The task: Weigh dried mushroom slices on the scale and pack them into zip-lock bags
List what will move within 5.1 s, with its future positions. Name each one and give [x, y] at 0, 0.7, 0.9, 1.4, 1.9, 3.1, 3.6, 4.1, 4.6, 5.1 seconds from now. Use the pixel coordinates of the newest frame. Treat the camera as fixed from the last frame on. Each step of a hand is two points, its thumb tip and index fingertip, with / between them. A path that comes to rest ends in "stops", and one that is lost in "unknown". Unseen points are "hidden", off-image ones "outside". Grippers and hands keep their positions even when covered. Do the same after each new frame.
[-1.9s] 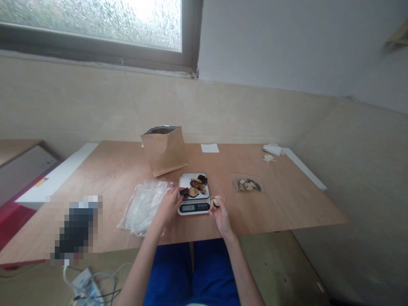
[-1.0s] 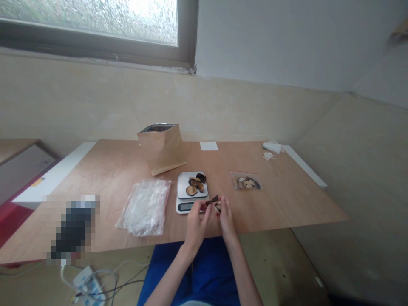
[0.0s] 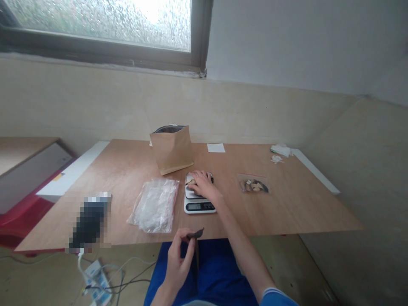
brown kraft paper pouch: [173, 150] [173, 150] [173, 150] [173, 150] [176, 151] [181, 170] [182, 169] [181, 169] [182, 170] [177, 161]
dark-rimmed brown mushroom slice: [196, 234] [198, 225] [206, 218] [225, 175] stops
small brown mushroom slice: hidden hidden hidden hidden hidden hidden hidden hidden [190, 182] [229, 187]
left hand: [191, 239]/[193, 236] [195, 231]/[194, 227] [196, 232]/[195, 228] [166, 190]/[164, 186] [166, 135]/[164, 134] [172, 180]/[172, 177] [174, 181]/[174, 178] [175, 182]/[176, 178] [174, 181]/[174, 178] [166, 154]/[165, 153]
right hand: [189, 184]/[188, 175] [197, 226]/[193, 223] [209, 214]/[205, 212] [226, 174]/[222, 172] [226, 173]/[223, 168] [188, 178]/[184, 176] [188, 180]/[182, 170] unknown

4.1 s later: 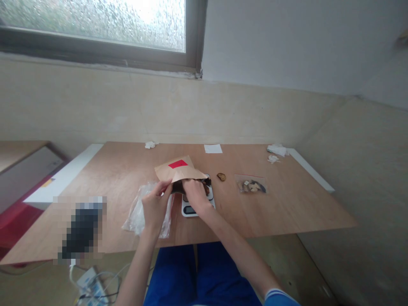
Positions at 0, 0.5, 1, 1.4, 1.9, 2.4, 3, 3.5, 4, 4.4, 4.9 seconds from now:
brown kraft paper pouch: [178, 172] [179, 172] [174, 163] [168, 151] stops
dark-rimmed brown mushroom slice: [221, 177] [221, 177] [221, 177] [221, 177] [221, 177] [221, 177] [221, 173] [204, 180] stops
small brown mushroom slice: hidden [187, 185] [227, 188] [224, 186] [221, 184] stops
black mushroom slice: [206, 180] [206, 180] [206, 180] [206, 180] [218, 173] hidden hidden [230, 173] stops
left hand: [171, 185]/[172, 181] [170, 184]/[171, 181] [161, 157]/[160, 156] [148, 148]/[143, 145] [166, 196]/[163, 191] [173, 209]/[171, 201] stops

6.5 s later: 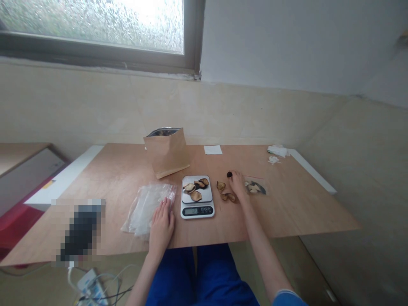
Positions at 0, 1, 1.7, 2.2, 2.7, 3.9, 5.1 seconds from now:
clear zip-lock bag with red seal: [152, 209] [152, 209] [155, 207] [166, 206] [167, 195] [171, 194] [173, 196]
pale-faced mushroom slice: [189, 187] [189, 187] [189, 187] [189, 187] [189, 187] [189, 187] [172, 195]
black mushroom slice: [229, 174] [196, 185] stops
tan mushroom slice: [224, 196] [205, 194] [205, 194] [205, 194] [205, 194] hidden hidden
left hand: [171, 213]/[171, 200] [171, 213]/[171, 200] [159, 206]/[163, 200] [166, 205]/[170, 195] [158, 185]/[164, 181] [163, 183]/[169, 179] [161, 187]/[168, 182]
right hand: [231, 176]/[228, 173] [208, 192]/[207, 191] [220, 189]/[218, 188] [187, 206]/[187, 203] [210, 201]/[206, 209] [192, 181]/[188, 179] [193, 194]/[190, 187]

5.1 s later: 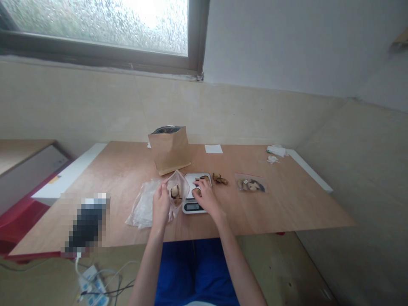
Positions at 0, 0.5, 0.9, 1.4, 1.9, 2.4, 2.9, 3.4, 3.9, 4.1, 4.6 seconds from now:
clear zip-lock bag with red seal: [176, 191] [178, 191] [179, 191] [180, 190] [180, 191] [184, 196] [184, 195] [186, 191] [194, 201] [197, 202] [195, 204]
dark-rimmed brown mushroom slice: [205, 178] [204, 179] [203, 180] [202, 181] [205, 180] [191, 182] hidden hidden hidden hidden hidden
black mushroom slice: [198, 182] [198, 182] [198, 182] [198, 182] [198, 180] [189, 181] hidden hidden hidden hidden hidden
left hand: [165, 182]/[171, 178] [167, 183]/[173, 178] [166, 183]/[172, 178] [167, 182]/[173, 177] [168, 182]/[174, 178] [173, 184]/[177, 179] [175, 186]/[180, 181] [177, 186]/[180, 179] [179, 188]/[176, 183] [182, 188]/[188, 187] [177, 187]/[182, 189]
right hand: [195, 190]/[192, 184] [196, 183]/[194, 181] [198, 177]/[193, 176] [200, 184]/[200, 178] [203, 180]/[202, 176] [188, 183]/[185, 181] [188, 181]/[183, 177] [181, 206]/[189, 180] [213, 186]/[203, 184] [219, 184]/[204, 186] [216, 188]/[209, 195]

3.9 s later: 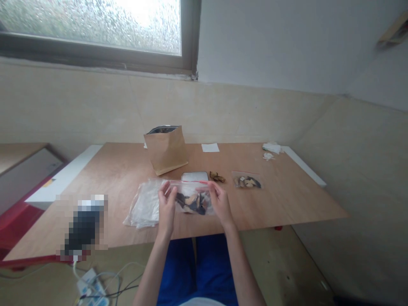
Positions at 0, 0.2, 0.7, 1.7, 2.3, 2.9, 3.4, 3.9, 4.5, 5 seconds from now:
clear zip-lock bag with red seal: [191, 199] [194, 200] [192, 202] [195, 200] [199, 202] [193, 198] [195, 198] [193, 196] [189, 198] [191, 200]
left hand: [175, 186]/[173, 182] [179, 186]/[185, 186] [173, 186]/[179, 187] [175, 187]/[178, 190] [176, 188]/[180, 194] [170, 187]/[176, 187] [177, 189]/[180, 189] [173, 188]/[177, 190] [169, 187]/[170, 190] [175, 190]/[177, 191]
right hand: [209, 183]/[199, 182] [215, 182]/[200, 184] [212, 186]/[206, 193] [228, 182]/[217, 190] [230, 182]/[217, 191] [218, 183]/[212, 184] [219, 182]/[216, 183] [213, 183]/[209, 183] [209, 186]/[207, 186] [206, 188]/[205, 188]

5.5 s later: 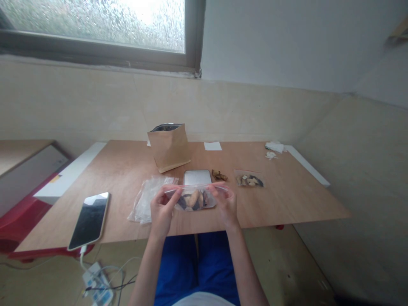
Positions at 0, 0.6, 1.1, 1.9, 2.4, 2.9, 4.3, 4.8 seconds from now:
clear zip-lock bag with red seal: [194, 198] [197, 201] [199, 202] [200, 204] [198, 202] [200, 203] [253, 191] [253, 186]
left hand: [181, 190]/[181, 189] [188, 191]/[188, 194] [192, 193]/[192, 195] [193, 196]/[193, 195] [195, 194]/[195, 193] [192, 191]/[194, 192] [147, 191]/[155, 197] [152, 191]/[159, 198]
right hand: [210, 186]/[208, 187] [207, 191]/[206, 191] [209, 189]/[210, 192] [204, 194]/[202, 196] [199, 193]/[199, 193] [210, 189]/[201, 194] [262, 179]/[269, 178] [248, 181]/[252, 178]

